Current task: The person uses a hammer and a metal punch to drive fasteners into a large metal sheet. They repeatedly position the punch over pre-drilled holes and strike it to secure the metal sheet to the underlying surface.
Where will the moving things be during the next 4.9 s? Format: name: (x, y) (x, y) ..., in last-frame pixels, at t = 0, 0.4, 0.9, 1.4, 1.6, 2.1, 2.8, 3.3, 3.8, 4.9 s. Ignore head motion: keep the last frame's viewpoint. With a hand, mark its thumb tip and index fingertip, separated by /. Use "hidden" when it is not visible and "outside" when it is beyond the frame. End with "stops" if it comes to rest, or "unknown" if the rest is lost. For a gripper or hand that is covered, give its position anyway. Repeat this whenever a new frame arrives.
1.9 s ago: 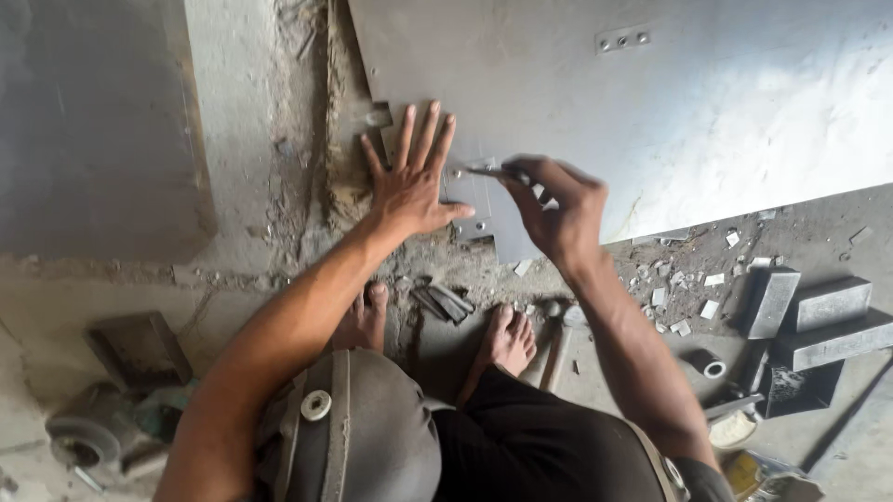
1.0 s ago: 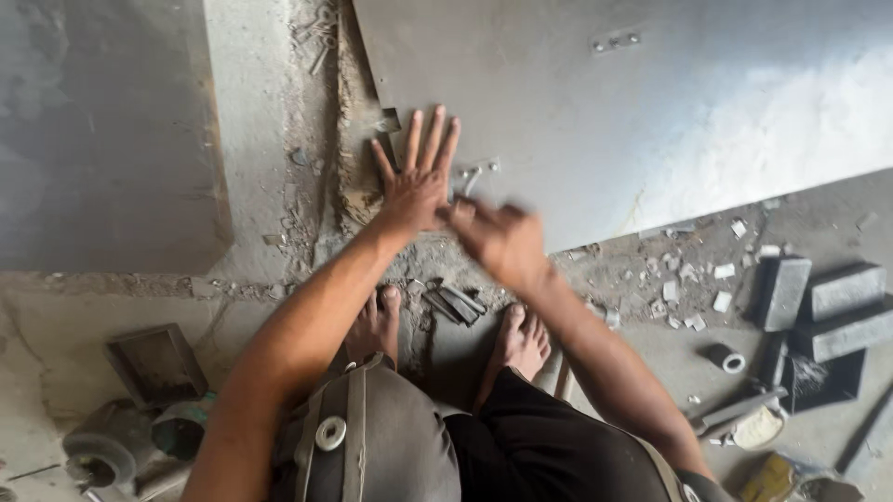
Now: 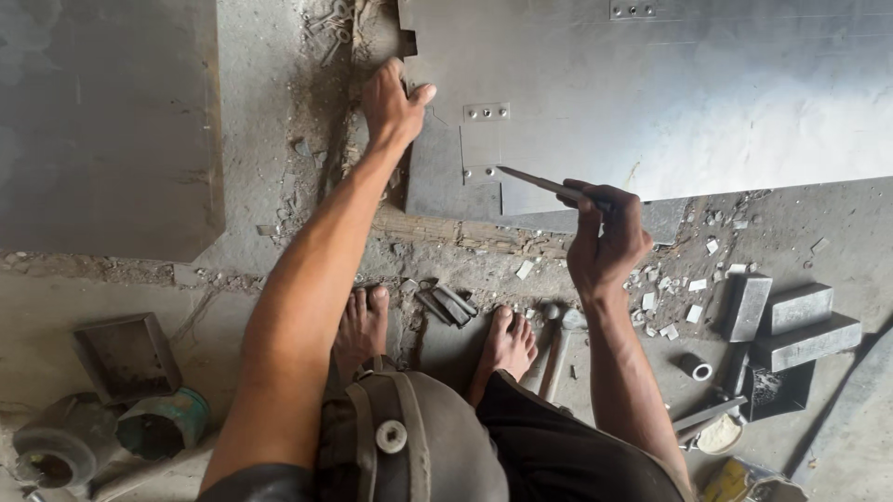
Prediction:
large steel sheet with riveted brackets: (635, 92) (641, 99) (634, 99) (650, 102) (650, 102) (650, 102) (650, 102) (649, 104) (631, 126) (619, 138)
ball-peen hammer with wooden handle: (557, 356) (557, 356) (557, 356) (557, 356) (557, 356) (557, 356) (557, 356) (557, 356) (566, 334) (534, 203)
long pointed steel punch: (547, 184) (553, 181) (542, 170) (480, 159) (527, 200) (534, 175) (542, 146) (577, 294) (598, 380) (598, 380)
left hand: (430, 88)/(405, 80) (414, 78)/(395, 68) (428, 83)/(392, 49) (474, 191)/(454, 98) (474, 191)/(454, 96) (477, 184)/(451, 91) (473, 183)/(450, 87) (448, 158)/(430, 120) (481, 190)/(466, 189) (481, 198)/(458, 182)
right hand: (594, 190)/(594, 187) (583, 189)/(582, 188) (562, 170)/(561, 168) (459, 121)/(463, 116) (540, 141)/(528, 131) (509, 215)/(490, 201) (553, 152)/(546, 150) (598, 294)/(597, 295) (545, 346)/(568, 330) (524, 226)/(546, 189)

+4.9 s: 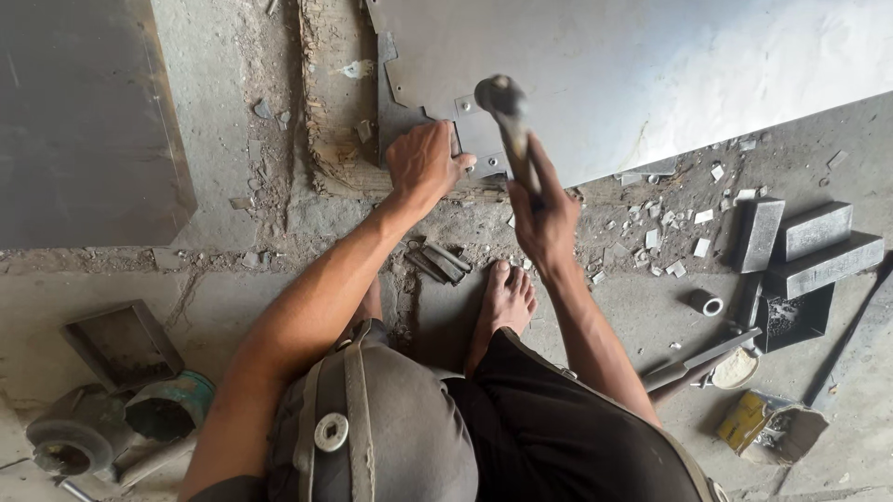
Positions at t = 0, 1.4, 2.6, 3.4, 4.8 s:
large steel sheet with riveted brackets: (607, 72) (571, 107) (603, 89) (591, 74) (602, 72)
ball-peen hammer with wooden handle: (518, 151) (553, 258) stops
left hand: (471, 158)/(445, 144) (463, 117)/(458, 135) (490, 138)/(494, 150) (494, 141)/(498, 158) (489, 139)/(494, 150)
right hand: (515, 181)/(535, 138) (563, 327)/(570, 320) (491, 184)/(493, 174) (453, 155)/(450, 153) (493, 188)/(501, 178)

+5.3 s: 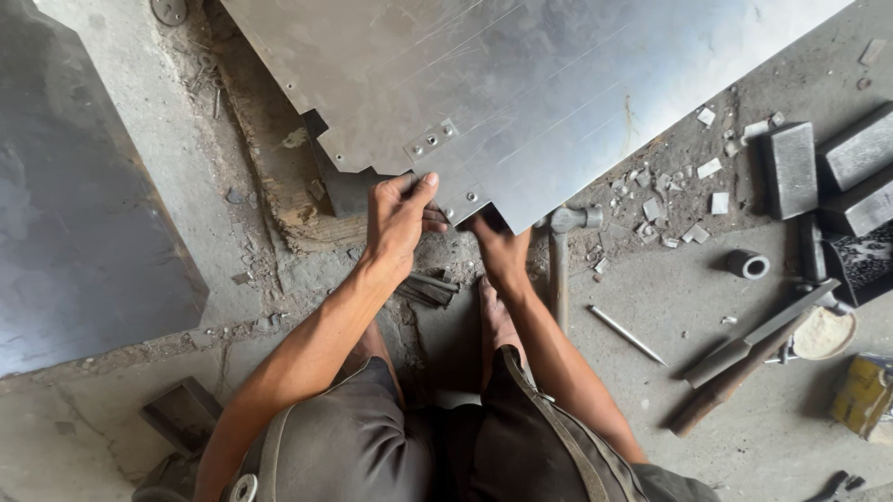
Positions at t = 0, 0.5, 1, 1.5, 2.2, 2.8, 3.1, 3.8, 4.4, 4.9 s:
large steel sheet with riveted brackets: (513, 86) (484, 88) (483, 84) (503, 44) outside (386, 65) (344, 77) (239, 256) (285, 263) (189, 245)
ball-peen hammer with wooden handle: (560, 265) (572, 264) (476, 230) (501, 238) (595, 314) stops
left hand: (432, 174)/(444, 185) (410, 177)/(387, 188) (428, 170)/(399, 176) (430, 180)/(407, 182) (430, 135)/(435, 146) (241, 243)/(244, 237) (287, 306)/(293, 304) (348, 334)/(358, 326) (315, 372)/(302, 359) (304, 347)/(293, 331)
right hand: (478, 219)/(486, 204) (561, 297)/(578, 276) (494, 255)/(505, 207) (516, 254)/(526, 211) (631, 177)/(626, 167) (485, 246)/(490, 258) (563, 144)/(556, 131) (610, 3)/outside (729, 37)/(747, 36) (493, 61)/(493, 37)

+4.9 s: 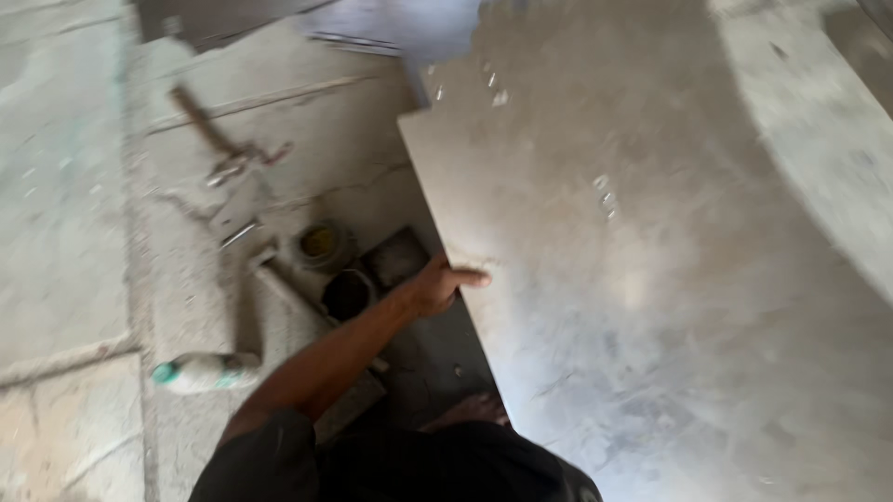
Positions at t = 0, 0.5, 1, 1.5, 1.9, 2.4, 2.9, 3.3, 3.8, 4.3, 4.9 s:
large steel sheet with riveted brackets: (663, 244) (429, 10) outside outside outside outside hidden hidden hidden hidden hidden
large plain dark steel sheet: (426, 31) (426, 31) (426, 31) (426, 31) (475, 112) (460, 107) (574, 124) (706, 210) (672, 273) (601, 267) (601, 267)
right hand: (718, 380)/(731, 375) (548, 247)/(550, 235) (482, 346)/(478, 334) (495, 334)/(492, 325) (499, 325)/(497, 317) (566, 282)/(556, 280) (661, 291)/(653, 296) (615, 382)/(605, 378) (531, 432)/(536, 421) outside outside

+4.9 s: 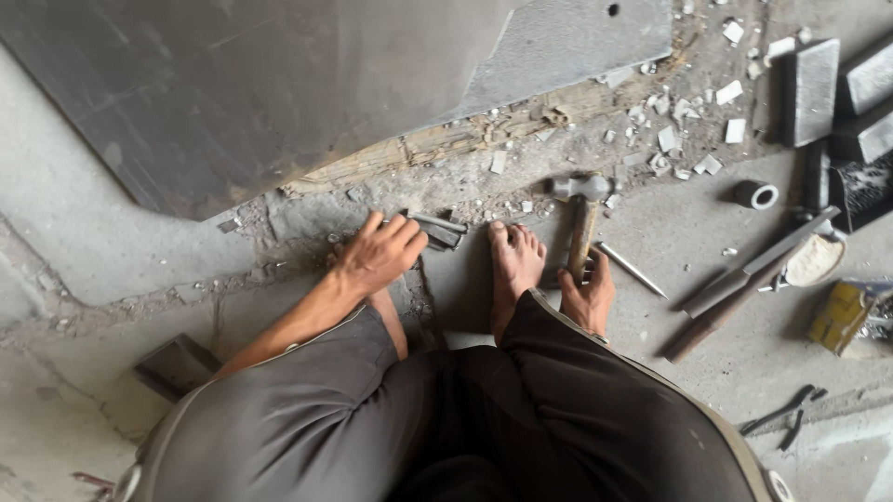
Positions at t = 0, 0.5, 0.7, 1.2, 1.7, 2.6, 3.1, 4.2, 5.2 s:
ball-peen hammer with wooden handle: (582, 237) (583, 231) (579, 243) (612, 94) (573, 3) (539, 71) (510, 131) (589, 105) (630, 141)
short steel chisel: hidden (423, 253) (442, 228) outside outside outside outside (449, 1) outside
left hand: (408, 236)/(407, 234) (419, 253)/(420, 247) (438, 239)/(446, 228) outside outside outside outside (454, 6)/outside outside
right hand: (562, 270)/(586, 249) (566, 272)/(566, 254) (559, 281)/(563, 259) (595, 162)/(639, 105) (577, 78)/(602, 15) (551, 140)/(571, 86) (526, 187)/(536, 137) (583, 183)/(622, 115) (609, 177)/(651, 130)

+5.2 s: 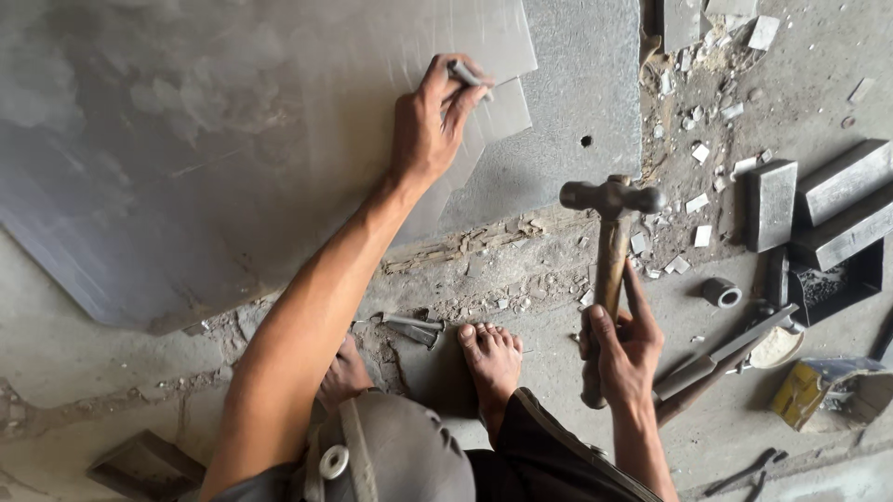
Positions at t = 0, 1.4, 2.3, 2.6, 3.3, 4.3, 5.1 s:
ball-peen hammer with wooden handle: (610, 272) (579, 295) (559, 342) (559, 342) (559, 342) (621, 183) (598, 188)
short steel chisel: (467, 77) (449, 89) (497, 303) stops
small sheet-metal offcut: (508, 110) (508, 110) (524, 117) (514, 101) (553, 195) hidden hidden
left hand: (480, 82)/(474, 66) (466, 105)/(473, 101) (501, 165)/(450, 50) (506, 159)/(454, 39) (498, 165)/(451, 51) (502, 172)/(453, 52) (488, 173)/(443, 49)
right hand: (591, 305)/(628, 259) (565, 328)/(591, 284) (503, 123)/(508, 114) (504, 117)/(516, 112) (539, 191)/(551, 169) (603, 182)/(624, 133) (576, 193)/(610, 133)

